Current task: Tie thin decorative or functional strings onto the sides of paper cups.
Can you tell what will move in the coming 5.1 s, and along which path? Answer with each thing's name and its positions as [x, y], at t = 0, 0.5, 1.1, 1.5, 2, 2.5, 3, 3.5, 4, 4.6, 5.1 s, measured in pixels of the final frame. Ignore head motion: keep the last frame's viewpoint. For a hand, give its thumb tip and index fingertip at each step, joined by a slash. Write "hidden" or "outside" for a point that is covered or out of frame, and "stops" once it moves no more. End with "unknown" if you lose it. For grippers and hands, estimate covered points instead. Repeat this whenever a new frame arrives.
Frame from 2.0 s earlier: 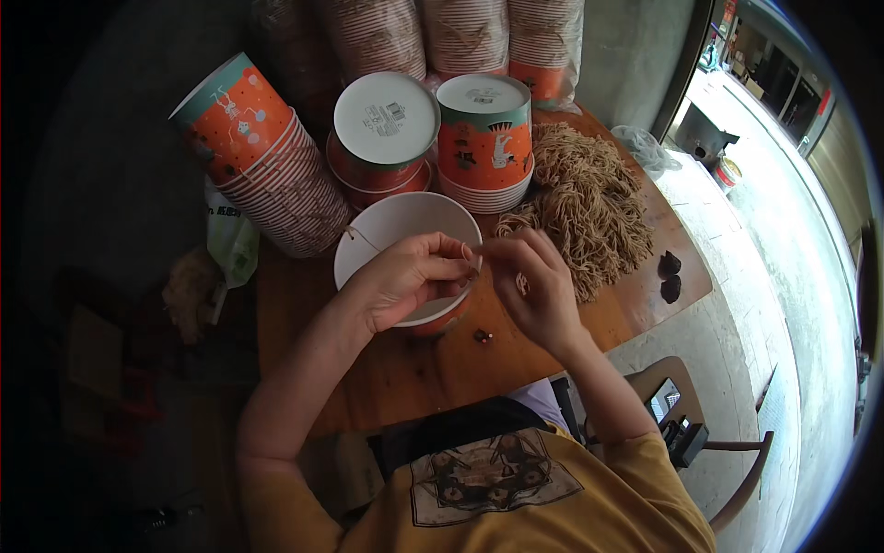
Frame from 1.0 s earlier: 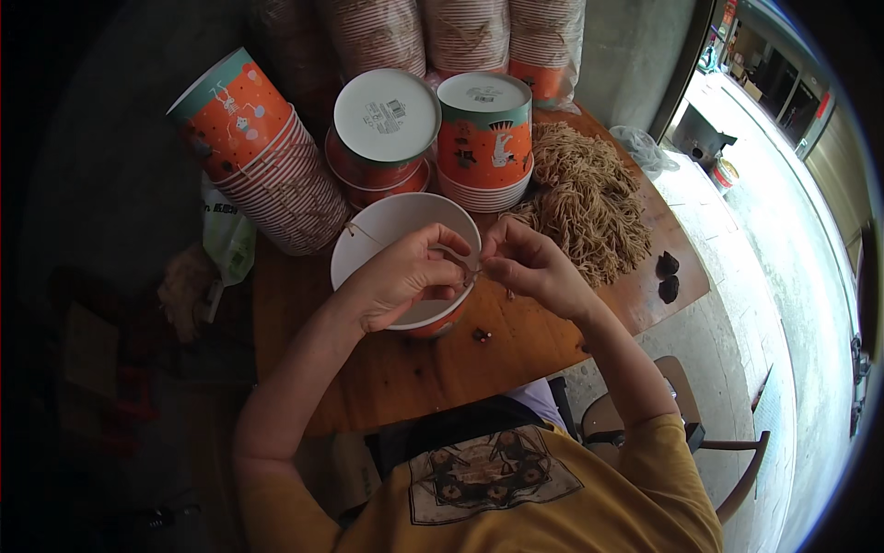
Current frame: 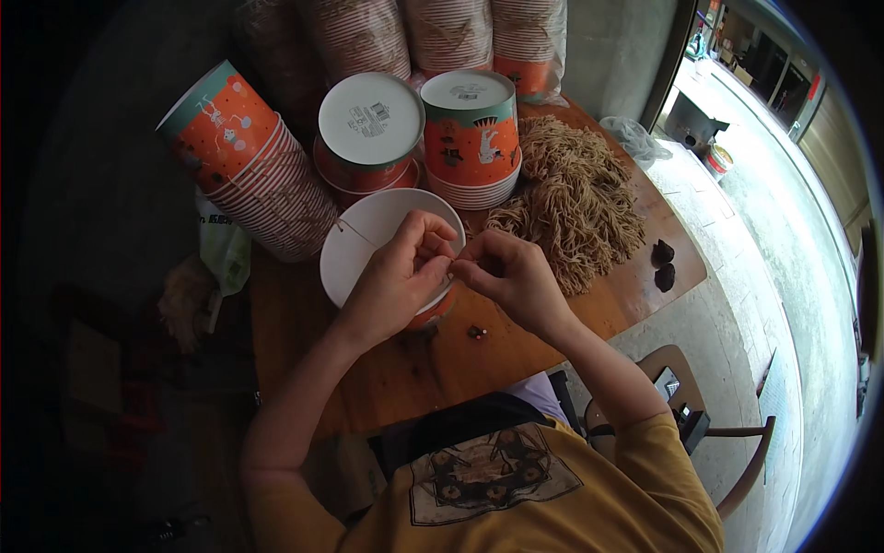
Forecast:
left hand: [445, 260]/[449, 239] [451, 269]/[453, 261] [440, 265]/[439, 255] [438, 269]/[437, 259] [448, 271]/[449, 246] [455, 269]/[451, 231] [457, 271]/[447, 234] [455, 268]/[448, 234] [458, 267]/[449, 237] stops
right hand: [460, 271]/[469, 266] [460, 267]/[467, 265] [456, 271]/[465, 265] [457, 276]/[464, 268] [459, 287]/[467, 278] [467, 268]/[469, 274] [471, 264]/[471, 267] [468, 265]/[468, 264] [474, 276]/[466, 261] [469, 263]/[472, 250] [472, 256]/[469, 251]

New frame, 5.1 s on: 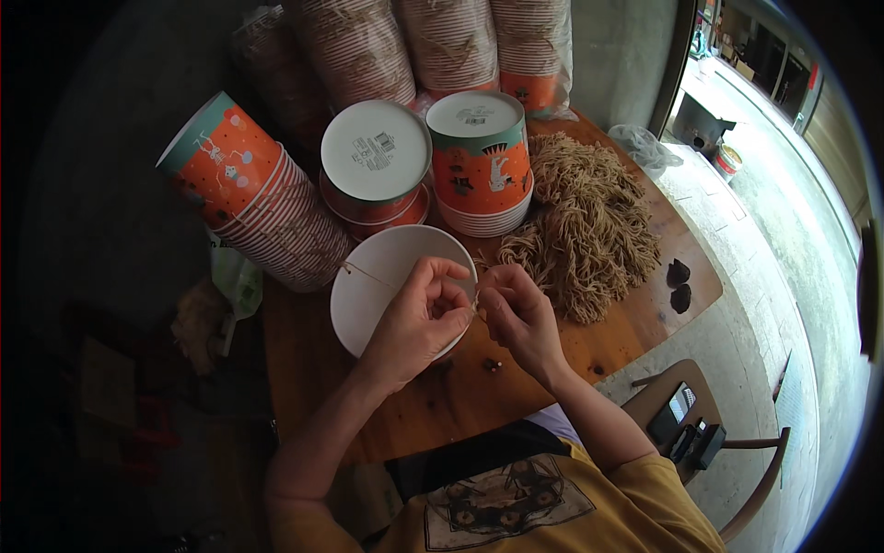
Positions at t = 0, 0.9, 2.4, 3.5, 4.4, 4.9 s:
orange Halloween paper cup: [403, 290] [402, 295] [403, 295] [394, 320] [187, 122] [222, 152]
thin tan string: [378, 279] [382, 287] [378, 280] [414, 261] hidden hidden
left hand: [469, 311]/[464, 276] [462, 317]/[466, 283] [456, 308]/[449, 284] [417, 335]/[422, 303] [154, 138]/[121, 123] [189, 160]/[162, 150]
right hand: [484, 291]/[481, 285] [494, 311]/[489, 302] [480, 322]/[487, 314] [489, 244]/[469, 233] [264, 87]/[288, 47] [369, 203]/[346, 128]

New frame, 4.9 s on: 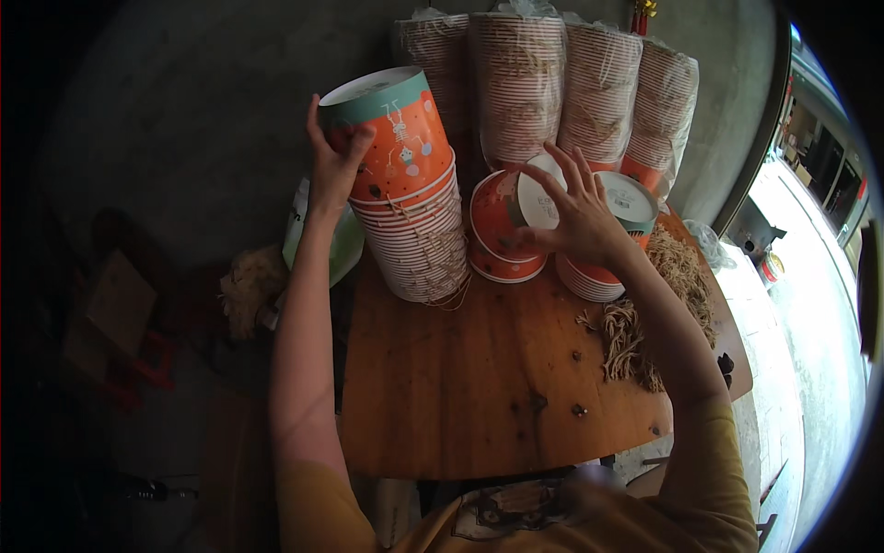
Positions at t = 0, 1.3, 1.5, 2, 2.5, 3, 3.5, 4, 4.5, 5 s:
orange Halloween paper cup: [526, 206] [521, 314] [531, 319] [536, 319] [535, 325] [535, 325] [535, 325] [533, 321] [518, 334] [515, 310]
thin tan string: hidden hidden hidden hidden hidden [637, 365] [639, 380] [645, 416] [567, 375] [563, 325]
left hand: [369, 127]/[314, 101] [518, 348]/[518, 333] [528, 365]/[536, 351] [532, 377]/[542, 361] [578, 418]/[587, 389] [613, 401]/[614, 385] [581, 426]/[576, 417] [547, 373]/[556, 343] [477, 331]/[495, 304] [482, 310]/[501, 278]
right hand: [520, 243]/[521, 168] [635, 351]/[634, 343] [630, 361]/[633, 354] [684, 328]/[685, 321] [640, 384]/[649, 382] [604, 429]/[619, 423] [593, 438]/[594, 423] [578, 483]/[572, 480] [574, 382]/[570, 378] [570, 333]/[568, 329]

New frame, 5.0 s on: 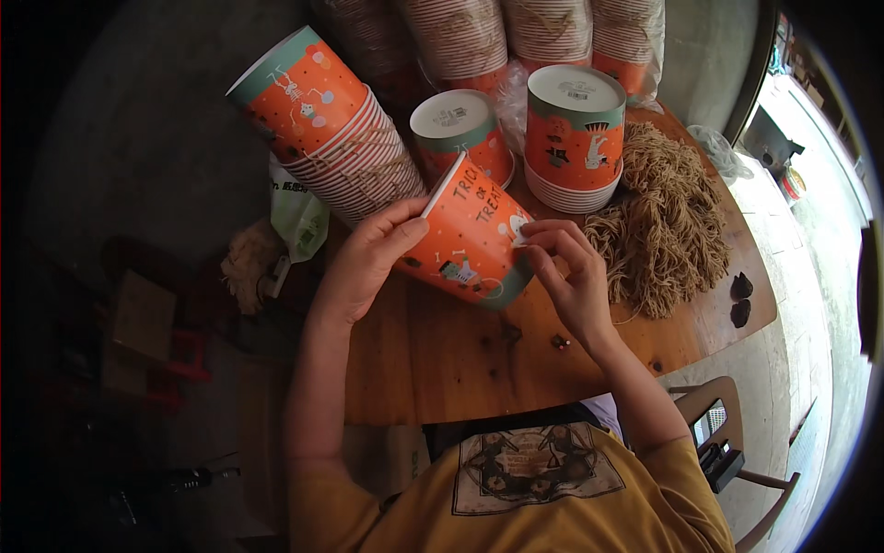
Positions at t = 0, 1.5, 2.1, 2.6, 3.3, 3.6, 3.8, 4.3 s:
thin tan string: [522, 245] [609, 309] [520, 253] [514, 249] [521, 257] [527, 251] [522, 236] [543, 222]
left hand: [416, 240]/[438, 201] [486, 256]/[496, 234] [497, 265]/[498, 239] [504, 274]/[510, 237] [508, 253]/[520, 257] [522, 249]/[527, 251] [510, 234]/[514, 231] [532, 222]/[536, 209]
right hand: [531, 253]/[530, 249] [515, 277]/[515, 270] [525, 261]/[532, 260] [523, 262]/[529, 266] [526, 262]/[539, 267] [532, 261]/[540, 266] [548, 260]/[555, 255] [547, 230]/[542, 234]

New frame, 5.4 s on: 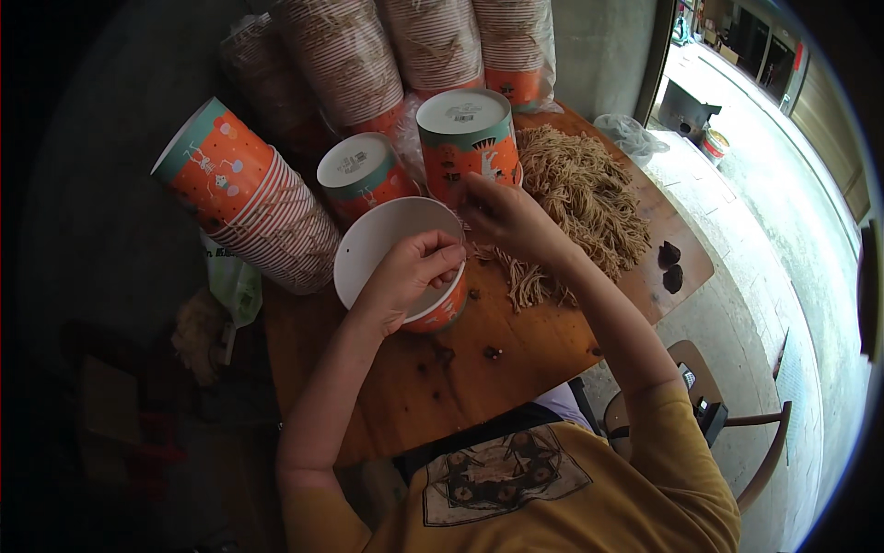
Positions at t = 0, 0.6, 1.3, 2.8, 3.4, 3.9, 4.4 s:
thin tan string: [463, 231] [472, 246] [466, 255] [464, 252] [460, 256] [448, 258] [460, 258]
left hand: [460, 250]/[468, 252] [461, 245]/[468, 247] [457, 264]/[456, 247] [456, 263]/[466, 232] [455, 261]/[470, 229] [428, 261]/[431, 242] [450, 262]/[447, 252]
right hand: [465, 211]/[462, 205] [476, 259]/[489, 250] [479, 261]/[482, 247] [471, 270]/[479, 257] [467, 263]/[477, 251] [466, 266]/[470, 260] [467, 265]/[474, 261]

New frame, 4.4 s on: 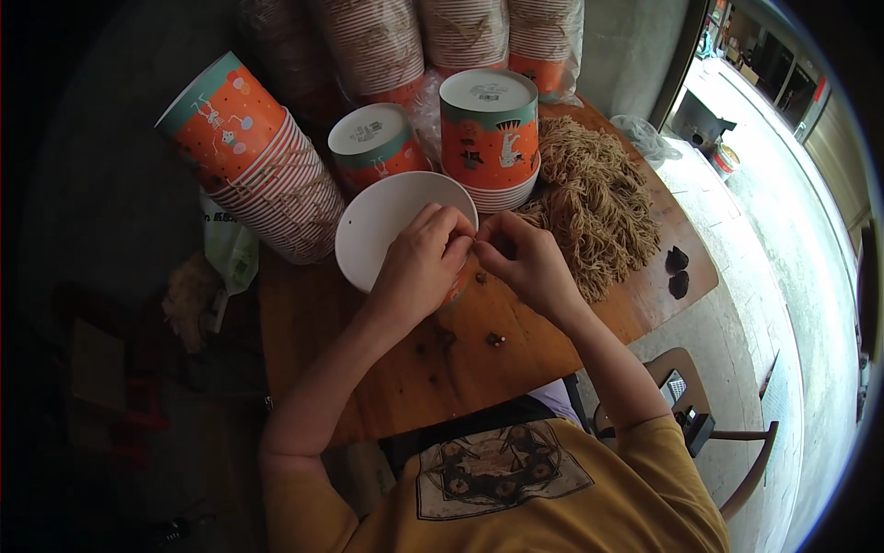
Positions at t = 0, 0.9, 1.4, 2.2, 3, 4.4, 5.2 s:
left hand: [463, 242]/[461, 232] [468, 243]/[471, 217] [469, 238]/[470, 212] [471, 233]/[463, 209] [480, 252]/[479, 217] [466, 244]/[467, 238] [467, 241]/[464, 236]
right hand: [480, 247]/[488, 244] [482, 244]/[489, 241] [477, 243]/[482, 243] [481, 241]/[481, 227] [484, 245]/[484, 241] [488, 253]/[491, 247] [496, 248]/[493, 247]

